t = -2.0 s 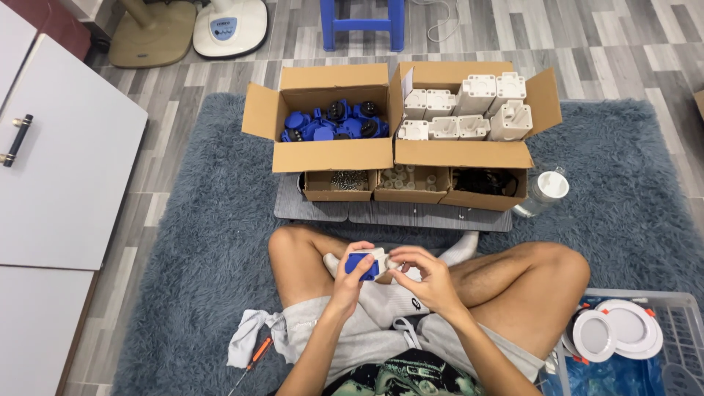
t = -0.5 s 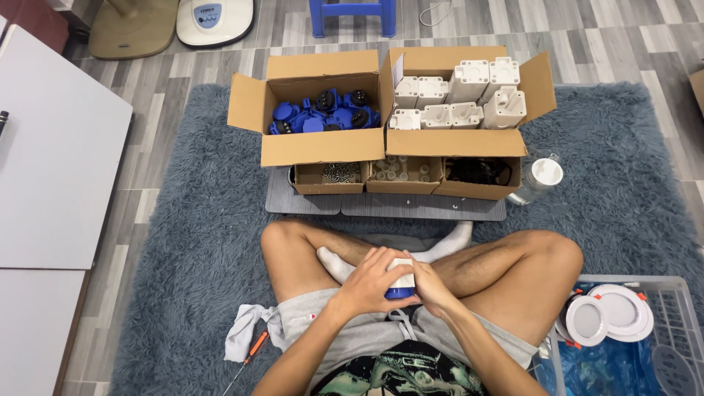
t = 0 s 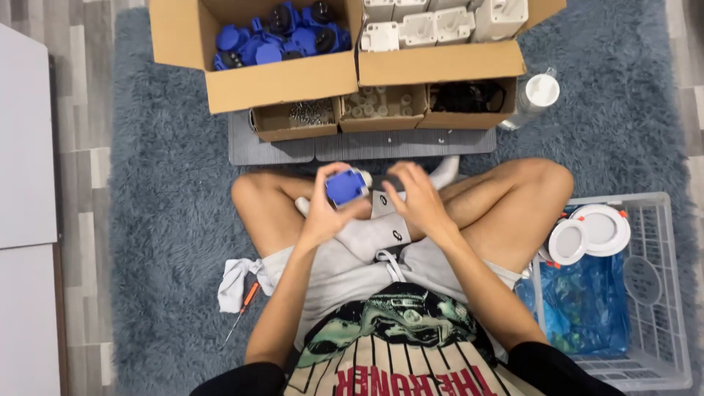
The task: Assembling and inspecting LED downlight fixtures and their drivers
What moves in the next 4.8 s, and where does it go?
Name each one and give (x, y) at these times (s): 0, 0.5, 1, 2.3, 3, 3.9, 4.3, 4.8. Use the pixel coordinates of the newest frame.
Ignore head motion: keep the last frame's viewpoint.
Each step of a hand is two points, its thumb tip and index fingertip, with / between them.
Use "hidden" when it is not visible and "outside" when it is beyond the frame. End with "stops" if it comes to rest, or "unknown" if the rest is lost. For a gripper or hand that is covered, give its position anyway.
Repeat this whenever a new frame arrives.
blue and white industrial socket: (347, 188) (364, 149) (372, 145) (382, 142) stops
orange-handled screwdriver: (242, 310) (242, 310) (242, 310) (245, 275) (381, 226) (382, 118) (339, 102) (367, 110)
left hand: (372, 204)/(348, 168) (381, 165)/(358, 134) (382, 159)/(356, 134) (255, 283)/(244, 275) (402, 224)/(399, 204) (344, 204)/(326, 192) (352, 206)/(339, 193) (350, 198)/(342, 185)
right hand: (384, 183)/(387, 170) (395, 164)/(402, 140) (414, 159)/(421, 140) (394, 207)/(391, 200) (404, 212)/(402, 196) (411, 127)/(437, 109) (357, 112)/(366, 101) (379, 117)/(392, 106)

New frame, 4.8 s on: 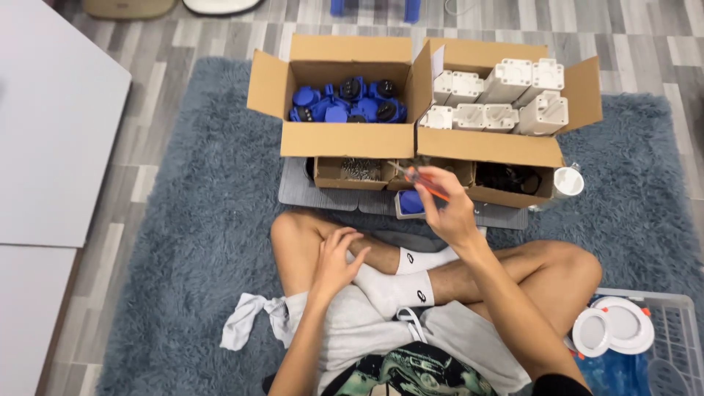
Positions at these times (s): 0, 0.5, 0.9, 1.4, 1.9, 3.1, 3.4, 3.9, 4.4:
orange-handled screwdriver: (418, 179) (455, 225) (467, 238) (475, 243) (477, 243) (487, 174) (479, 169) (470, 186) (469, 191)
small metal screw: hidden (368, 191) (371, 207) (376, 218) (381, 221) (426, 196) (427, 194) hidden hidden
left hand: (368, 250)/(361, 237) (371, 199)/(367, 175) (371, 209)/(379, 198) (366, 218)/(368, 209) (375, 220)/(378, 215) (419, 214)/(401, 191) stops
right hand: (415, 184)/(429, 177) (469, 232)/(497, 227) (482, 239)/(508, 235) (502, 242)/(522, 235) (497, 241)/(528, 233) (492, 155)/(522, 126) (469, 154)/(494, 119) (435, 163)/(435, 122) (444, 167)/(430, 117)

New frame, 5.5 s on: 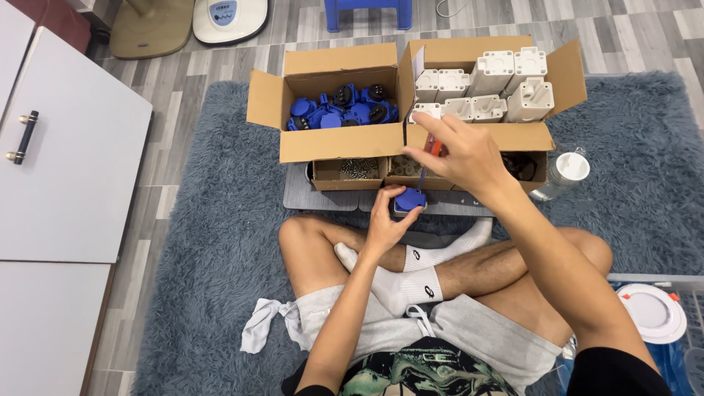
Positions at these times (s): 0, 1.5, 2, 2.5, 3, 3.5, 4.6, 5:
orange-handled screwdriver: (427, 163) (429, 164) (427, 162) (424, 164) (426, 162) (429, 161) (401, 164) (416, 169)
left hand: (421, 210)/(404, 190) (420, 211)/(404, 190) (419, 210)/(404, 189) (420, 211)/(403, 190) (420, 211)/(405, 190) (421, 210)/(405, 189) (427, 215)/(403, 190) (402, 205)/(383, 185)
right hand: (410, 149)/(412, 115) (412, 147)/(415, 119) (419, 155)/(417, 122) (423, 167)/(408, 120) (412, 158)/(422, 121) (419, 156)/(432, 117) (399, 170)/(413, 158) (423, 173)/(442, 162)

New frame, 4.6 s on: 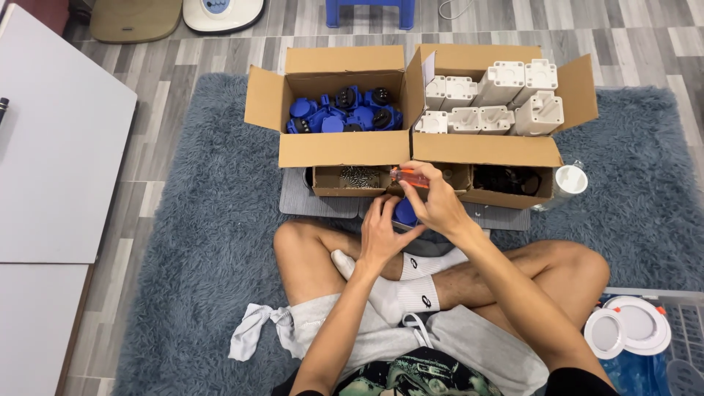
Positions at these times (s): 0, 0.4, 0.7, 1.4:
orange-handled screwdriver: (403, 176) (418, 181) (435, 187) (447, 185)
left hand: (425, 226)/(401, 200) (401, 216)/(382, 195) (371, 183)/(361, 166) (363, 181)/(361, 166)
right hand: (400, 181)/(415, 171) (425, 186)/(445, 176) (458, 190)/(479, 181) (473, 193)/(497, 182)

